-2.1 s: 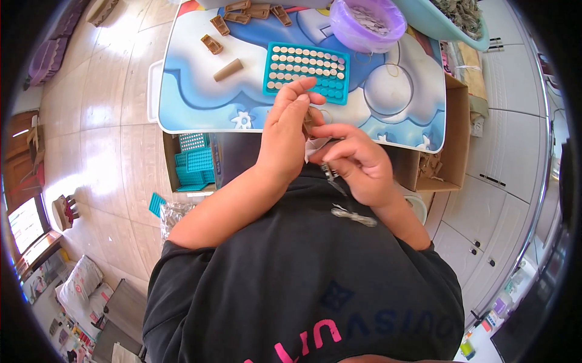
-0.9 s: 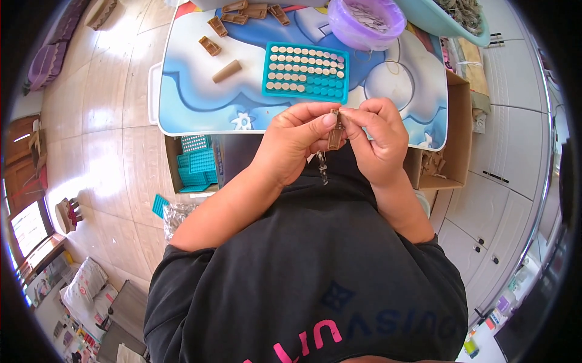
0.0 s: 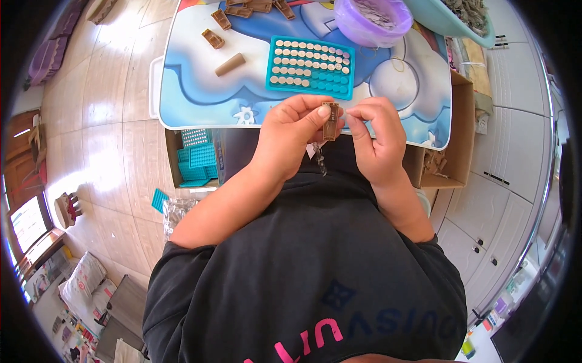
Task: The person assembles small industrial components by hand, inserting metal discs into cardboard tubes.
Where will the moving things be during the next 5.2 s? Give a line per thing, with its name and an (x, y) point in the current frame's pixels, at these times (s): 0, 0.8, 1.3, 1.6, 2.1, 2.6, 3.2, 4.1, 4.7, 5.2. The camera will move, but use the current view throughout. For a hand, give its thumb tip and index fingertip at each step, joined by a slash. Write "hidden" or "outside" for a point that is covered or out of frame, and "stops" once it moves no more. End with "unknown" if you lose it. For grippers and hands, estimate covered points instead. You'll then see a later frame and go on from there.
brown plastic casing half with battery slot: (330, 122) (311, 98) (317, 104) (315, 104) (299, 108) (296, 103) (299, 107) stops
coiled LED wire with small circuit board: (320, 158) (348, 135) (340, 128) (322, 148) (302, 146) (299, 140) stops
left hand: (326, 108)/(332, 102) (298, 84)/(302, 79) (305, 93)/(308, 84) (304, 92)/(307, 84) (289, 96)/(295, 90) (285, 92)/(293, 84) (291, 95)/(297, 87) stops
right hand: (344, 116)/(354, 113) (330, 143)/(337, 139) (326, 131)/(341, 122) (325, 130)/(329, 118) (322, 99)/(322, 88) (309, 91)/(316, 85) (306, 99)/(307, 92) stops

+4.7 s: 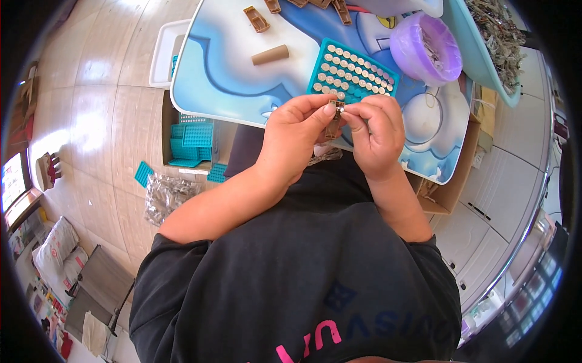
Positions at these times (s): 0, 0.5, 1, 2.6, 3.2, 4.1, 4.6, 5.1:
small silver button cell: (340, 108) (339, 108) (338, 111) (358, 103) (335, 108) hidden hidden hidden
left hand: (329, 104)/(336, 99) (330, 105)/(335, 100) (329, 105)/(335, 100) (328, 103)/(337, 99) (324, 103)/(332, 97) (369, 125)/(387, 106) (362, 121)/(378, 107) unknown
right hand: (344, 112)/(354, 110) (343, 114)/(351, 110) (341, 117)/(350, 113) (355, 108)/(363, 104) (347, 127)/(343, 111) (394, 98)/(368, 91) (379, 112)/(362, 99) (364, 105)/(369, 92)

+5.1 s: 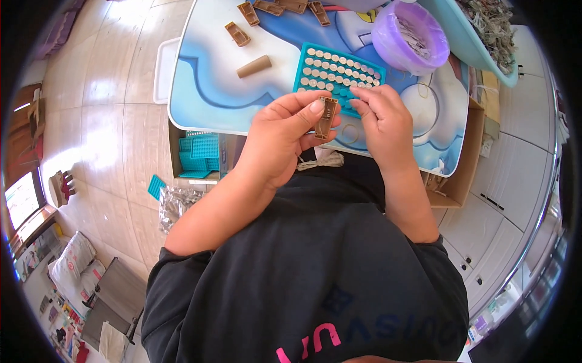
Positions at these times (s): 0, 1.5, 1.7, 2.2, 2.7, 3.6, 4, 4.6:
small silver button cell: hidden (337, 99) (337, 101) (320, 115) (320, 113) (321, 114) (320, 114) hidden
small silver button cell: hidden hidden (327, 97) (327, 97) (327, 95) (321, 111) (320, 110) hidden
small silver button cell: hidden hidden hidden hidden hidden (332, 93) (331, 100) (316, 110)
right hand: (354, 104)/(357, 90) (343, 103)/(347, 96) (342, 107)/(350, 102) (326, 119)/(332, 115) (334, 100)/(338, 94) (340, 97)/(343, 90) (338, 106)/(345, 100) (325, 114)/(331, 108)

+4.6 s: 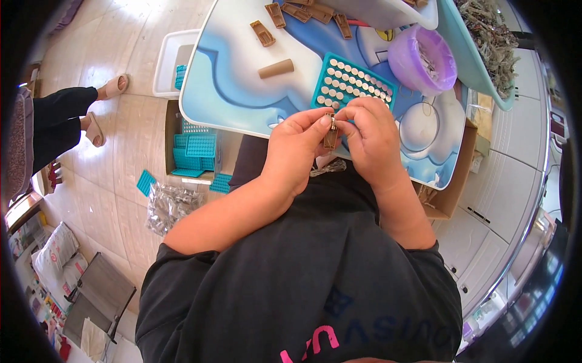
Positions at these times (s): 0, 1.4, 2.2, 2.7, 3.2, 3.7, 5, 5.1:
brown plastic casing half with battery slot: (331, 132) (313, 134) (332, 149) (354, 156) (358, 163) (364, 155) (374, 165) (369, 163)
coiled LED wire with small circuit board: (328, 168) (313, 175) (325, 186) (344, 192) (343, 195) hidden (342, 195) (339, 188)
brown plastic casing cover: (321, 13) (300, 35) (416, 144) (415, 141) (366, 168) (369, 159) (383, 167) (378, 163)
left hand: (327, 118)/(333, 113) (311, 116)/(319, 116) (330, 129)/(338, 130) (357, 141)/(363, 136) (357, 135)/(370, 143) (371, 166)/(375, 146) (373, 160)/(379, 154) (373, 158)/(378, 152)
right hand: (341, 124)/(347, 119) (314, 35)/(319, 20) (424, 141)/(420, 132) (401, 142)/(422, 126) (349, 185)/(378, 139) (351, 180)/(375, 141) (435, 67)/(433, 59) (426, 53)/(422, 47)

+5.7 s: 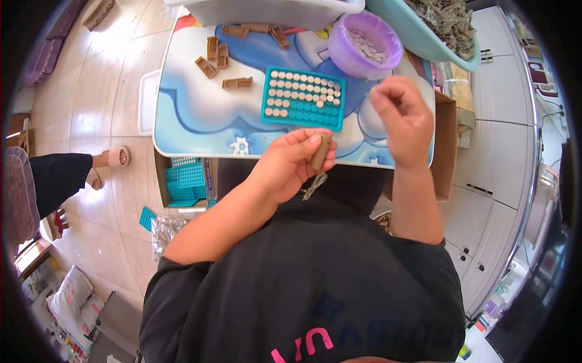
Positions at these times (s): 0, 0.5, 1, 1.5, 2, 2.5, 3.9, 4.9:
brown plastic casing half with battery slot: (319, 152) (325, 157) (329, 160) (326, 158) (327, 163) (327, 160) (347, 178) hidden
coiled LED wire with small circuit board: (315, 185) (322, 192) (325, 194) (323, 195) (322, 198) (324, 199) (328, 218) hidden
brown plastic casing cover: (321, 152) (326, 157) (330, 160) (327, 158) (328, 163) (328, 160) (347, 177) hidden
small white plastic pull tab: (371, 89) (337, 150) (339, 154) (337, 153) (338, 155) hidden hidden hidden
left hand: (315, 136)/(329, 135) (321, 139)/(336, 140) (324, 143)/(340, 141) (322, 142)/(338, 142) (326, 145)/(338, 146) (322, 145)/(335, 143) (347, 155)/(353, 167) (255, 56)/(280, 38)
right hand: (375, 95)/(377, 91) (344, 153)/(349, 150) (342, 155)/(348, 152) (342, 155)/(347, 153) (341, 156)/(348, 154) (339, 156)/(347, 154) (352, 177)/(359, 159) (461, 105)/(467, 97)

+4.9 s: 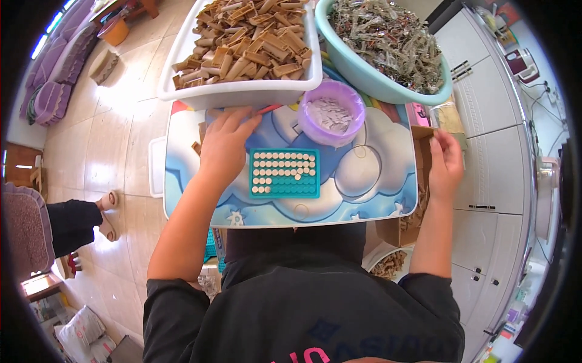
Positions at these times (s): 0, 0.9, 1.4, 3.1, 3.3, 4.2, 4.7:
tangled bunch of LED wires: hidden (362, 11) (402, 5) hidden (490, 71) (383, 145) (381, 152)
left hand: (239, 139)/(257, 119) (252, 138)/(259, 124) (252, 135)/(260, 123) (252, 130)/(258, 123) stops
right hand: (434, 141)/(439, 130) (365, 20)/(371, 0) (415, 1)/outside unknown

